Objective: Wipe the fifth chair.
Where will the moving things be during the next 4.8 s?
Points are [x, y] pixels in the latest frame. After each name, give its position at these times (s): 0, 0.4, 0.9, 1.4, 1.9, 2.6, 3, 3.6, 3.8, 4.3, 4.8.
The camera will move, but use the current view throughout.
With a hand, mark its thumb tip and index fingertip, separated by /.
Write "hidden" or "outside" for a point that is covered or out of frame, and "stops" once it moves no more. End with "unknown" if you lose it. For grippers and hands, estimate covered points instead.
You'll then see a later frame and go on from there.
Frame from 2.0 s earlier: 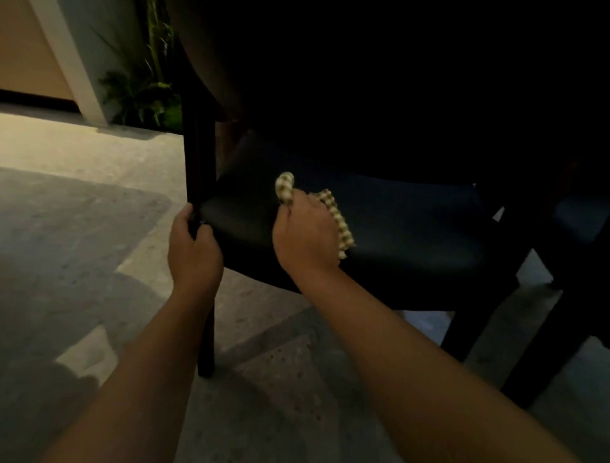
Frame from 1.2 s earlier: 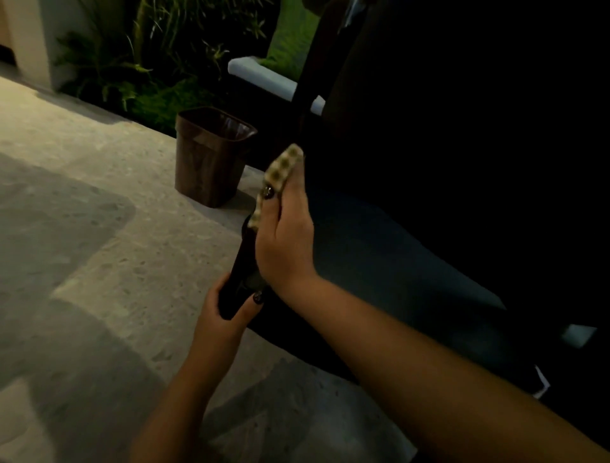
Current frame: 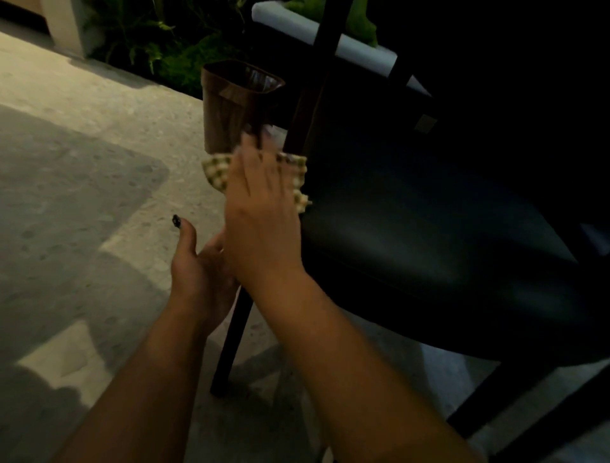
green checkered cloth: [259, 177] [305, 128] [304, 117] outside outside outside outside outside outside outside outside
left hand: [187, 217]/[250, 218] [204, 210]/[262, 218] [167, 196]/[242, 191] [570, 329]/outside outside outside [597, 294]/outside [598, 300]/outside [605, 280]/outside outside outside
right hand: [241, 189]/[236, 144] [253, 173]/[262, 170] [257, 194]/[270, 180] outside outside outside outside outside outside outside outside

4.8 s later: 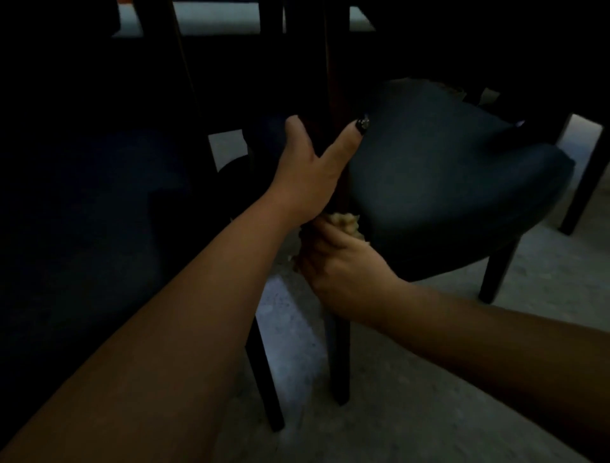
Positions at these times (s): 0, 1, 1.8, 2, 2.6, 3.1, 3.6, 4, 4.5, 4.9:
green checkered cloth: [335, 232] [494, 205] outside [605, 83] [554, 103] [538, 109] [538, 114] [578, 54] [561, 93] [527, 214]
left hand: [357, 127]/[325, 124] [421, 172]/[349, 120] [581, 172]/[572, 131] [577, 159]/[562, 130] [564, 143]/[540, 105] [529, 117]/[537, 104] [551, 121]/[550, 111] [546, 124]/[547, 122] [540, 122]/[547, 95] [534, 125]/[533, 103]
right hand: [320, 264]/[322, 260] [483, 220]/[471, 196] outside outside [558, 70]/[548, 77] [538, 77]/[521, 91] [526, 82]/[531, 90] [562, 15]/[591, 26] [564, 96]/[553, 72] [531, 201]/[498, 211]

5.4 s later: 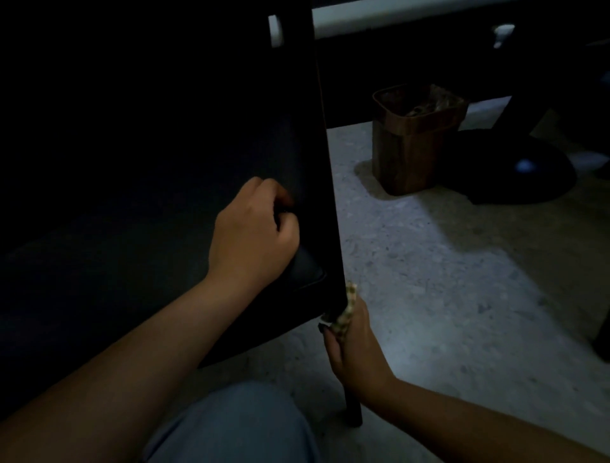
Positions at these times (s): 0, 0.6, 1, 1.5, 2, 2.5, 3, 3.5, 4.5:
green checkered cloth: [344, 315] [339, 206] [310, 117] [329, 166] [566, 188] outside outside outside outside
left hand: [282, 211]/[285, 205] [283, 205]/[275, 177] [305, 206]/[273, 150] [323, 225]/[290, 132] [492, 224]/[503, 136] outside outside outside outside
right hand: [323, 327]/[339, 288] [321, 217]/[329, 176] [322, 86]/[292, 92] [330, 149]/[308, 168] outside/[582, 154] outside outside outside outside

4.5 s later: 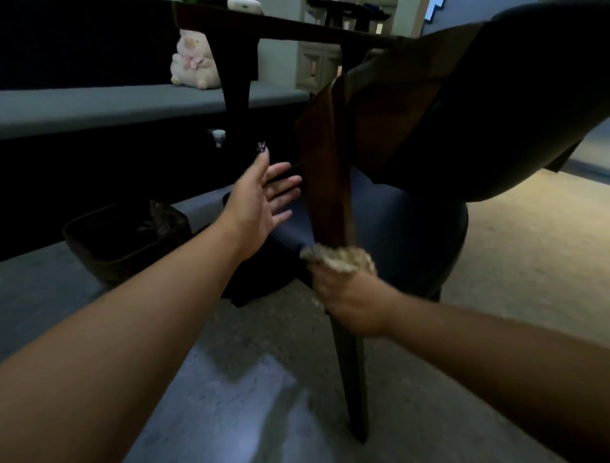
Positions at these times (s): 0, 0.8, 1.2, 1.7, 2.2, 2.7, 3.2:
green checkered cloth: [338, 263] [350, 306] [368, 326] [353, 259] [431, 218] outside outside
left hand: [265, 153]/[294, 165] [363, 210]/[323, 193] [359, 220]/[322, 203] [351, 217]/[320, 207] [361, 187]/[327, 174] outside/[584, 22] outside
right hand: [355, 286]/[336, 273] [350, 334]/[337, 315] [378, 324]/[359, 303] [357, 247]/[344, 254] [441, 188]/[424, 194] outside outside

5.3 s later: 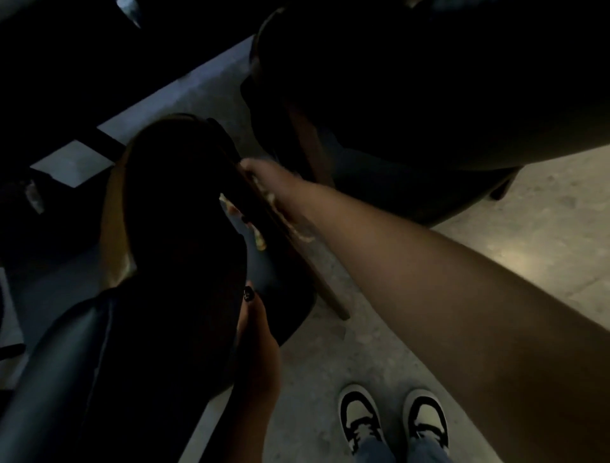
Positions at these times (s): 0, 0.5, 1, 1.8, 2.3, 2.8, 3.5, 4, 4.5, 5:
green checkered cloth: [267, 215] [321, 215] [383, 215] [331, 195] [326, 177] [321, 161] [423, 264] outside outside outside

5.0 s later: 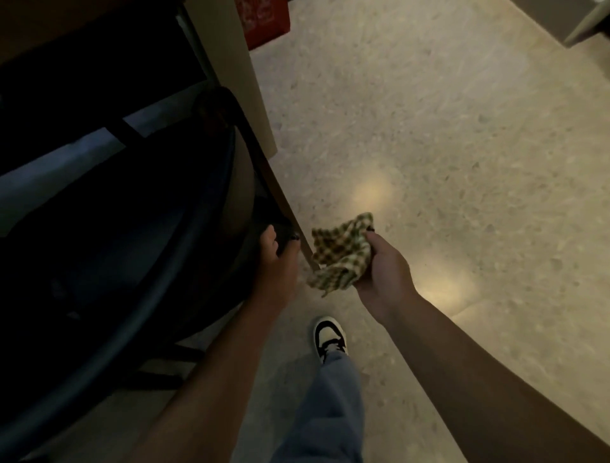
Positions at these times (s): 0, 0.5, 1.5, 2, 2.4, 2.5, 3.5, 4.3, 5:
green checkered cloth: [341, 253] [269, 132] [283, 195] [290, 186] [283, 187] [283, 185] [265, 148] [243, 105] [302, 236]
left hand: [293, 238]/[271, 223] [265, 162]/[260, 148] unknown
right hand: [363, 235]/[345, 230] [269, 117]/[257, 121] [279, 199]/[269, 203] [295, 180]/[285, 184] [280, 175]/[273, 186] [280, 175]/[274, 187] [256, 132]/[250, 147] [238, 98]/[223, 106] [298, 224]/[296, 235]

